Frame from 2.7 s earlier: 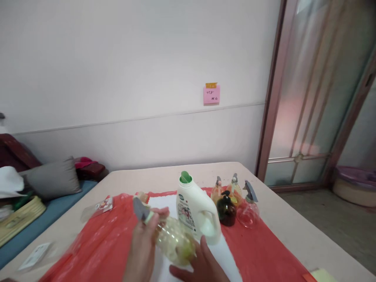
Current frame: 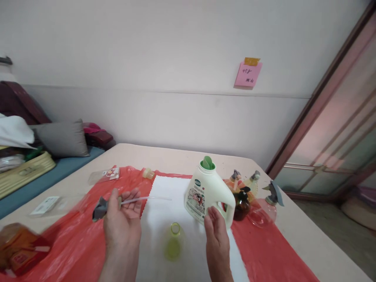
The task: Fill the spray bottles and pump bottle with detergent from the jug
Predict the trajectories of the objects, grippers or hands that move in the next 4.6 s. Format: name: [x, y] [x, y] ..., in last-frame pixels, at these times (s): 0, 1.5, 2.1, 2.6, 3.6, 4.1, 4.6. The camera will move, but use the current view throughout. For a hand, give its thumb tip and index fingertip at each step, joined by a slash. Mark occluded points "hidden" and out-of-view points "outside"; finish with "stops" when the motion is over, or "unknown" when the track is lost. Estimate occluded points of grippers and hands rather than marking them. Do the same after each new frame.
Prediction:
pale green detergent jug: [207, 196] [271, 235] [279, 237] [279, 236] [279, 234] [281, 235] [282, 238]
grey and green trigger spray head with tube: [102, 209] [93, 212] [96, 211] stops
left hand: [118, 189]/[126, 194] [112, 191]/[118, 196] [113, 191]/[120, 196] stops
right hand: [207, 215]/[211, 208] [242, 241]/[239, 205] [245, 238]/[229, 212] [244, 237]/[225, 217] [254, 240]/[221, 214] [255, 240]/[221, 213] [257, 240]/[222, 214]

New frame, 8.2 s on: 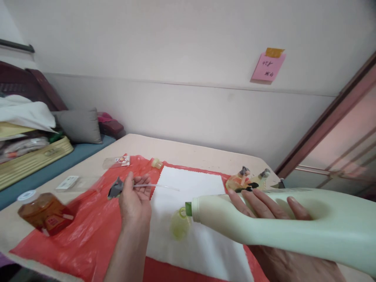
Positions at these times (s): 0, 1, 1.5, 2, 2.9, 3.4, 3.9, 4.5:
pale green detergent jug: [293, 224] [293, 225] [292, 224] [273, 213] [220, 189] stops
clear yellow spray bottle: [180, 225] [180, 225] [180, 225] [180, 225] [180, 225] [185, 226] [195, 213] [205, 214]
grey and green trigger spray head with tube: [116, 188] [116, 188] [116, 188] [115, 188] [141, 177] [177, 189] [162, 181] [167, 180]
left hand: [132, 173]/[138, 179] [131, 174]/[137, 178] [131, 173]/[137, 178] [130, 173]/[136, 178] [161, 171]/[164, 179] [191, 193]/[185, 203] [177, 176]/[183, 184] [183, 182]/[188, 183]
right hand: [263, 226]/[227, 199] [263, 227]/[227, 198] [264, 222]/[237, 194] [254, 209]/[260, 193] [219, 202]/[229, 193] [176, 244]/[184, 210] [186, 231]/[197, 204] [192, 235]/[196, 202]

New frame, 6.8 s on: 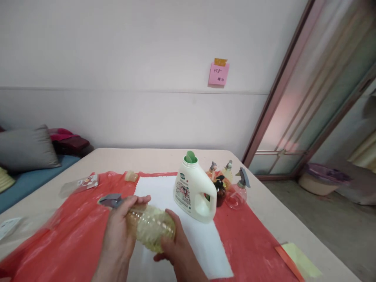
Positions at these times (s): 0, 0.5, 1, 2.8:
clear yellow spray bottle: [152, 226] [158, 231] [193, 230] outside
grey and green trigger spray head with tube: [112, 202] [133, 202] [195, 205] [298, 239]
left hand: [137, 195]/[138, 200] [159, 201]/[156, 200] [198, 233]/[189, 198] outside/[190, 274]
right hand: [164, 233]/[161, 216] [151, 257]/[168, 209] [182, 233]/[188, 212] unknown

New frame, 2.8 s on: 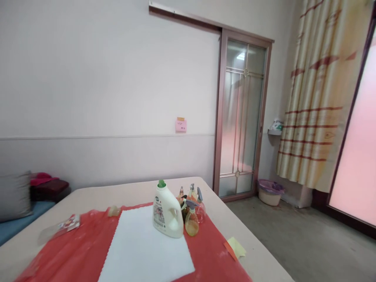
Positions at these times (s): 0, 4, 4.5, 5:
left hand: [149, 238]/[154, 229] [147, 241]/[133, 231] stops

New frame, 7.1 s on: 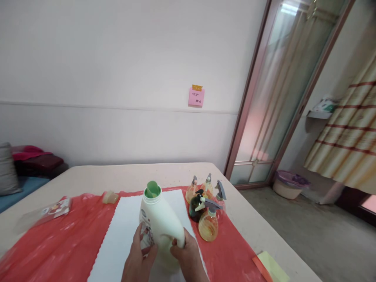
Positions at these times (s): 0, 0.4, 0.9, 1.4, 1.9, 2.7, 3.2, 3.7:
right hand: [175, 250]/[174, 242] [176, 253]/[175, 243] [176, 252]/[174, 242] [175, 250]/[173, 241] [175, 250]/[173, 241] [177, 249]/[175, 239] [174, 254]/[173, 245] [176, 261]/[171, 245]

